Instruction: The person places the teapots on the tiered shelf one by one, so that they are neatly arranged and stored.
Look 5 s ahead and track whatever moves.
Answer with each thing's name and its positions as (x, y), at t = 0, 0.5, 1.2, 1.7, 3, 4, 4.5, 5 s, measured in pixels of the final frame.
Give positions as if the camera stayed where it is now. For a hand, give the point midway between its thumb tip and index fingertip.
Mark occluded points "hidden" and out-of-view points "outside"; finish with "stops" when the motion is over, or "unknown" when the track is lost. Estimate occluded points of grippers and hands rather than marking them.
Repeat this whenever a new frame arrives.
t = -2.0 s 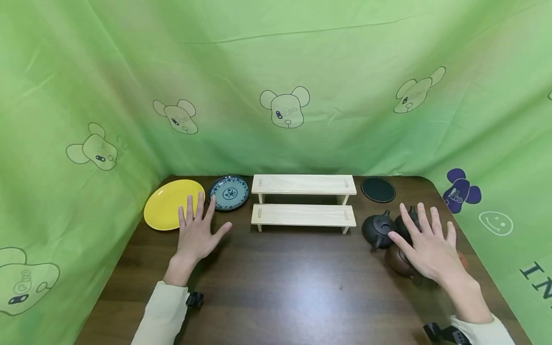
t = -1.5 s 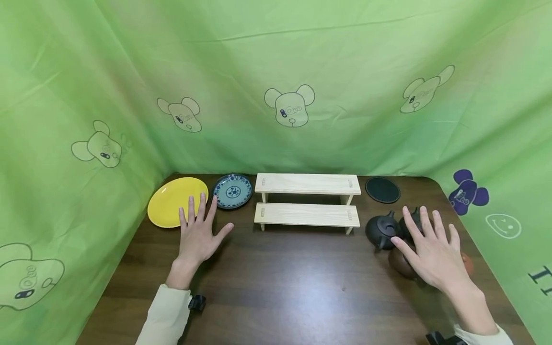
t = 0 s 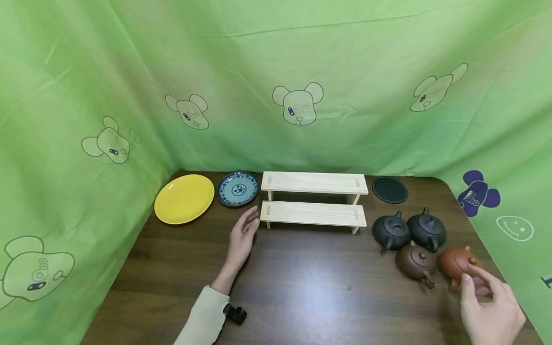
red clay teapot: (459, 264) (459, 264) (460, 265) (463, 265) (467, 240) (386, 209) (354, 207) (334, 198)
right hand: (480, 272) (481, 283) (462, 282) (469, 281) (474, 262) (397, 231) (365, 227) (341, 217)

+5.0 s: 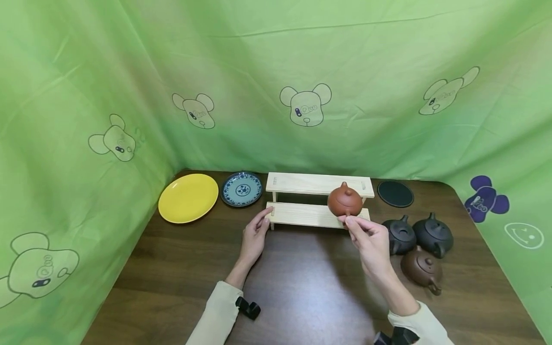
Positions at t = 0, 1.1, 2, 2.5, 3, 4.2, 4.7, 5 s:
red clay teapot: (345, 201) (310, 181) (293, 176) stops
right hand: (347, 220) (311, 196) (291, 189) (288, 188) (288, 187) (288, 189) (295, 190) (302, 194)

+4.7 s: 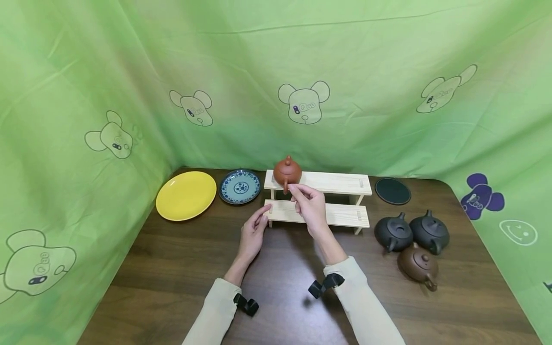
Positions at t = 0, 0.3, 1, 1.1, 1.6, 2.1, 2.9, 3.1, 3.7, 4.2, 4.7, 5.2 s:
right hand: (293, 187) (300, 191) (319, 192) (322, 194) (340, 207) (363, 222) (405, 236) (419, 238) (446, 243) (451, 248) (446, 251) (441, 249)

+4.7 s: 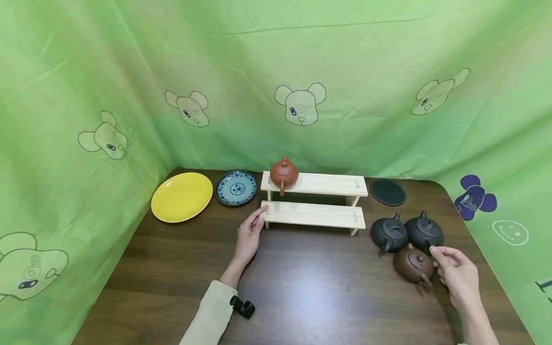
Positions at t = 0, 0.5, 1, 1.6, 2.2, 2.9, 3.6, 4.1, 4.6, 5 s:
black clay teapot: (424, 232) (424, 232) (424, 232) (425, 233) (436, 231) (441, 227) (424, 224) (402, 217) (383, 208) (371, 198)
right hand: (441, 251) (435, 249) (438, 249) (439, 250) (450, 249) (456, 246) (438, 246) (414, 236) (393, 227) (382, 217)

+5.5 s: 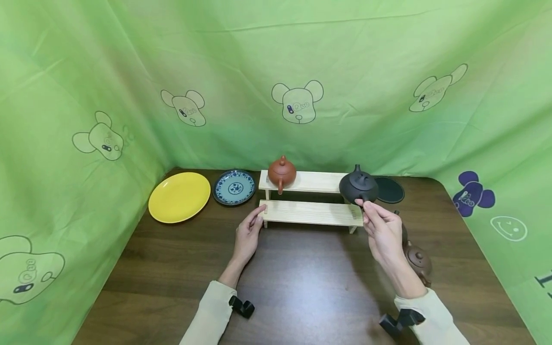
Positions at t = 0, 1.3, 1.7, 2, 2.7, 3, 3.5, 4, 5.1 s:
black clay teapot: (359, 187) (348, 178) stops
right hand: (368, 203) (354, 190) (354, 192) (355, 194) (361, 195) (366, 198) (379, 207) (398, 221) (436, 258)

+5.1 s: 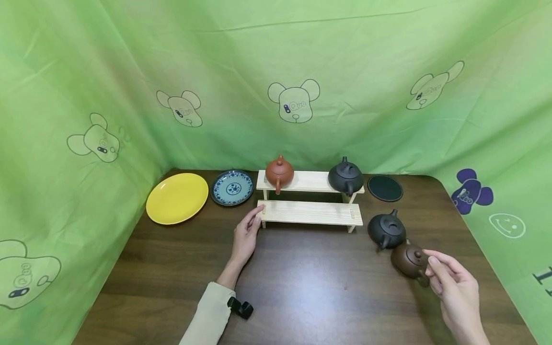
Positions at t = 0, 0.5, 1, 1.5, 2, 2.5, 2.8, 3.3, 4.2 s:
brown clay teapot: (410, 261) (410, 261) (410, 261) (409, 260) (409, 261) (417, 260) (421, 259) (428, 257) (403, 247)
right hand: (434, 256) (440, 272) (436, 283) (425, 282) (424, 282) unknown

